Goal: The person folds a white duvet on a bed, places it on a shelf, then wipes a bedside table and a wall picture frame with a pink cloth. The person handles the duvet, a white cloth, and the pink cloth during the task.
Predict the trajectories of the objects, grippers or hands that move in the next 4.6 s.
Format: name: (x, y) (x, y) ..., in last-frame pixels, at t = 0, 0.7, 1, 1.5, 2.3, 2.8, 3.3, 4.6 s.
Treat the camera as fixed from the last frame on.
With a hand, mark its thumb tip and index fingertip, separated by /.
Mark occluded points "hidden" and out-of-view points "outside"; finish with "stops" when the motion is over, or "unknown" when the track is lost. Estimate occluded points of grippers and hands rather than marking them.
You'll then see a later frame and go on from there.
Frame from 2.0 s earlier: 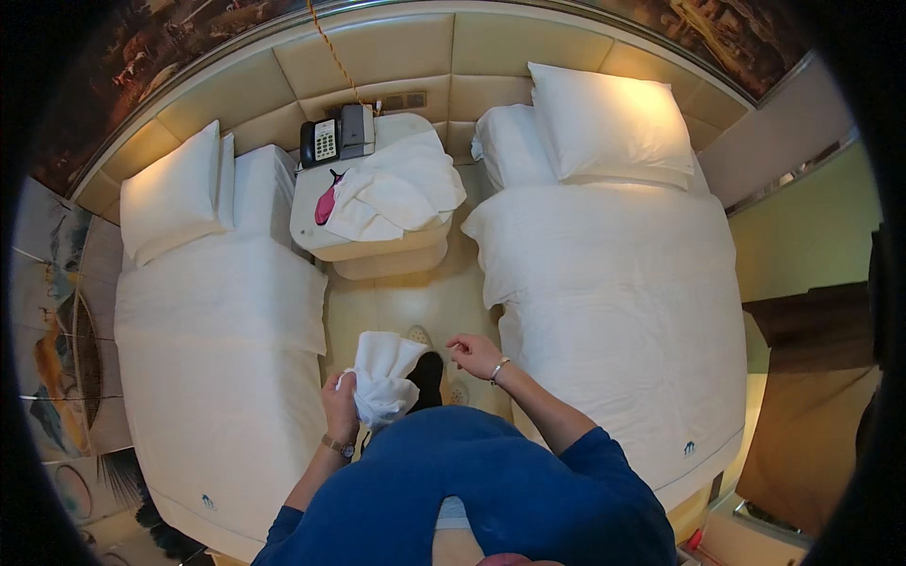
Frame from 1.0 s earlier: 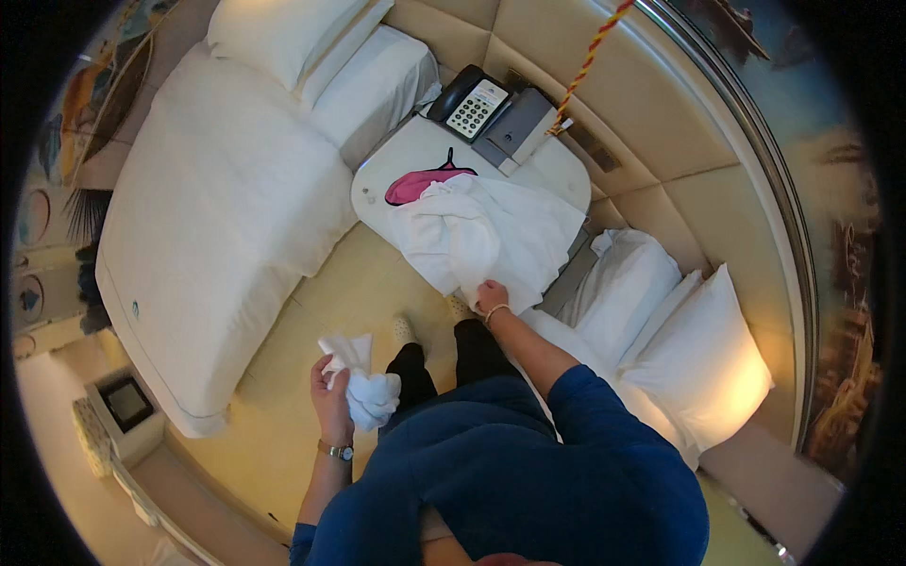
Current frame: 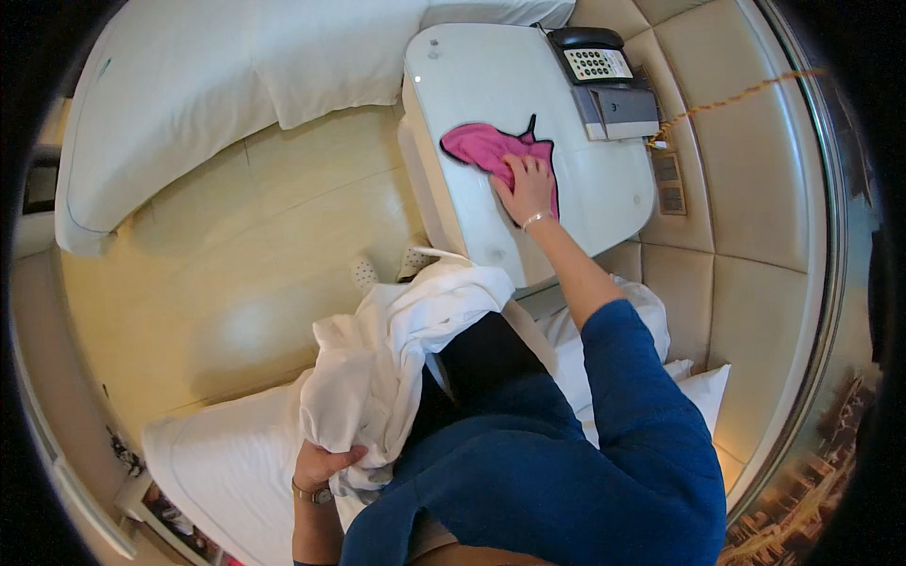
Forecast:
large white pillowcase: (389, 351) (372, 439) (433, 436) (433, 432) (429, 435) stops
pink and grey cloth: (503, 158) (540, 259) (582, 279) (511, 254) (513, 218) (637, 225) (496, 261) (506, 229)
left hand: (361, 455)/(348, 410) (352, 478)/(332, 468) (413, 443)/(399, 420) (404, 442)/(389, 416) (403, 435)/(391, 411) stops
right hand: (496, 180)/(506, 156) (567, 238)/(547, 234) (621, 251)/(604, 239) (487, 271)/(485, 246) (542, 201)/(551, 192) (674, 213)/(674, 184) (503, 318)/(494, 305) (570, 240)/(577, 235)

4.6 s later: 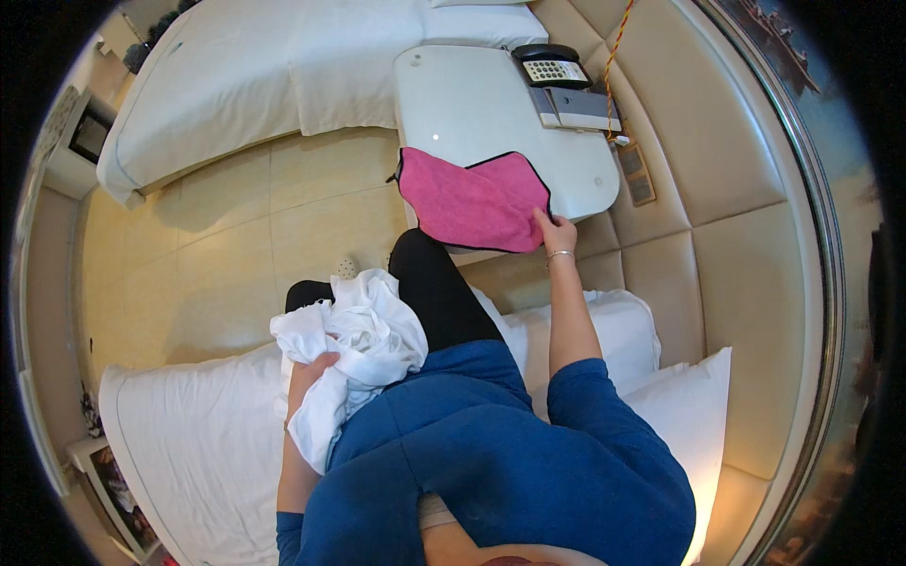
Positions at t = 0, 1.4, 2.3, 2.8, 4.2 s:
pink and grey cloth: (474, 201) (455, 168) (457, 210) (483, 205) (501, 177)
right hand: (535, 213)/(546, 218) (449, 214)/(437, 169) (484, 203)/(494, 193) (557, 205)/(567, 200) (487, 198)/(498, 176)

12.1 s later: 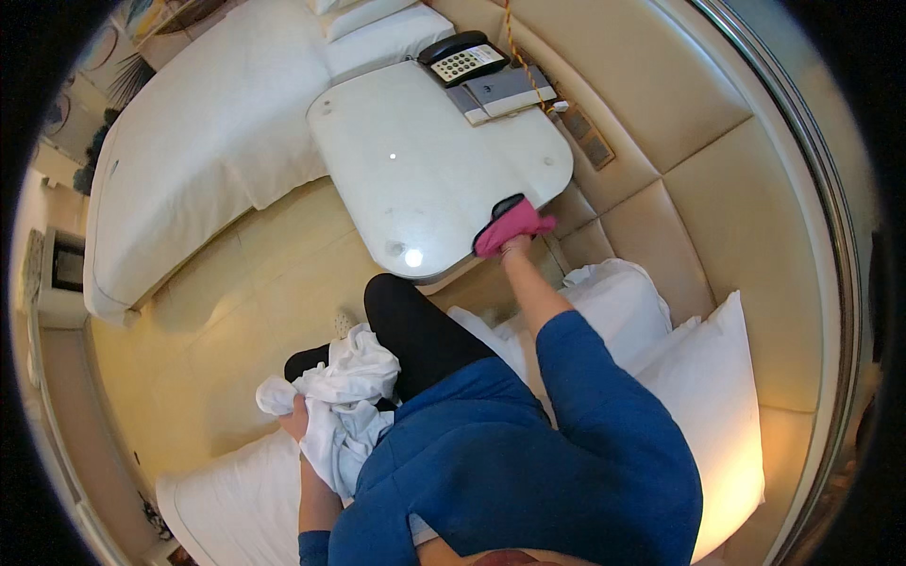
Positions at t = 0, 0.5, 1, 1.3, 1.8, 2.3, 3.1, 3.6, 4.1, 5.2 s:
large white pillowcase: hidden hidden (349, 398) (349, 401) (341, 401) (335, 394) (336, 396) (332, 392) stops
pink and grey cloth: (511, 225) (440, 259) (426, 239) (409, 231) (361, 150) (352, 111) (450, 167) (397, 98) (309, 185) (349, 114)
right hand: (519, 209)/(521, 205) (455, 255)/(446, 247) (410, 247)/(406, 229) (381, 230)/(376, 215) (329, 146)/(328, 136) (325, 99)/(330, 94) (429, 154)/(439, 136) (373, 87)/(386, 79) (291, 173)/(288, 161) (333, 101)/(342, 95)

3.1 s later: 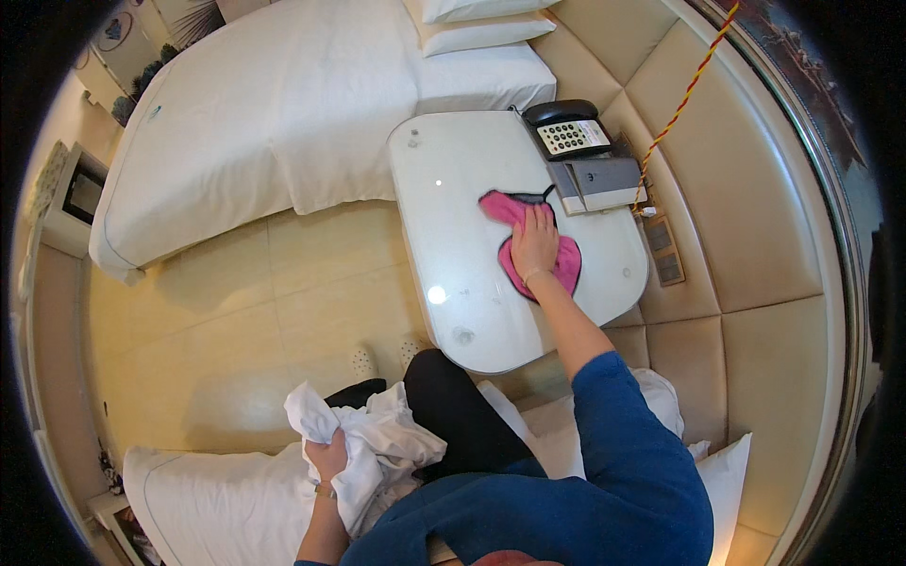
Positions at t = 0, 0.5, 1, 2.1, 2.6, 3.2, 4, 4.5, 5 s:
pink and grey cloth: (532, 245) (490, 147) (390, 224) (437, 148) (503, 151) (416, 183) (457, 324) (461, 302) (434, 191)
right hand: (517, 225)/(529, 208) (469, 126)/(484, 122) (372, 203)/(372, 188) (425, 127)/(434, 124) (490, 126)/(498, 124) (394, 181)/(396, 162) (438, 329)/(432, 306) (434, 296)/(435, 273) (410, 178)/(414, 158)

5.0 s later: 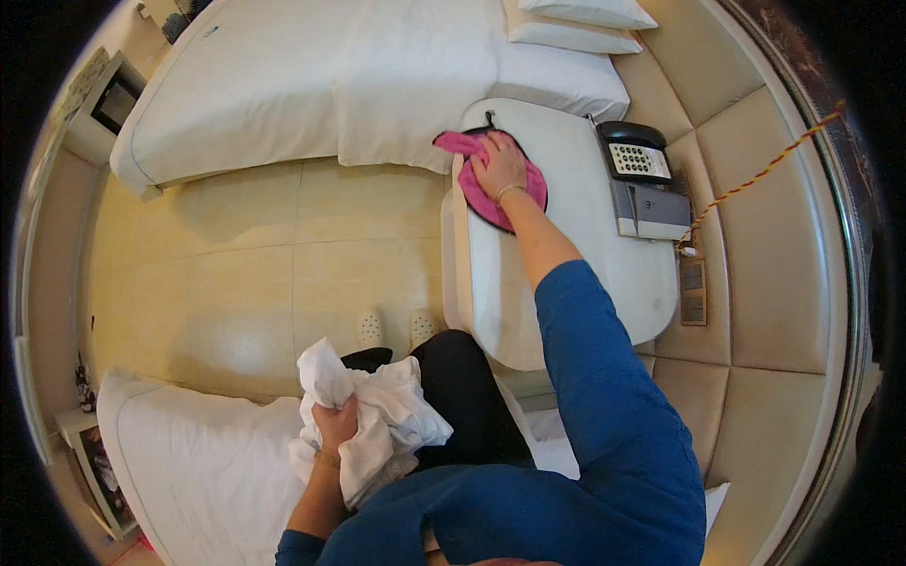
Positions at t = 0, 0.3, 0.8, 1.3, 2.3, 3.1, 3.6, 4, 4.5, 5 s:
pink and grey cloth: (497, 175) (526, 139) (575, 180) (562, 270) (593, 308) (532, 310) (512, 301) (506, 305) (504, 277) (508, 267)
left hand: (351, 393)/(347, 385) (353, 393)/(348, 383) (353, 392)/(349, 383) (348, 378)/(340, 368) (353, 369)/(339, 369) (362, 366)/(350, 362) (362, 367)/(348, 363) (361, 366)/(349, 365) (363, 371)/(350, 372) (361, 369)/(347, 362)
right hand: (477, 157)/(485, 138) (513, 114)/(525, 104) (564, 162)/(587, 152) (544, 259)/(576, 238) (591, 300)/(612, 288) (522, 298)/(550, 283) (489, 296)/(515, 272) (490, 307)/(506, 281) (485, 265)/(499, 235) (488, 258)/(502, 228)

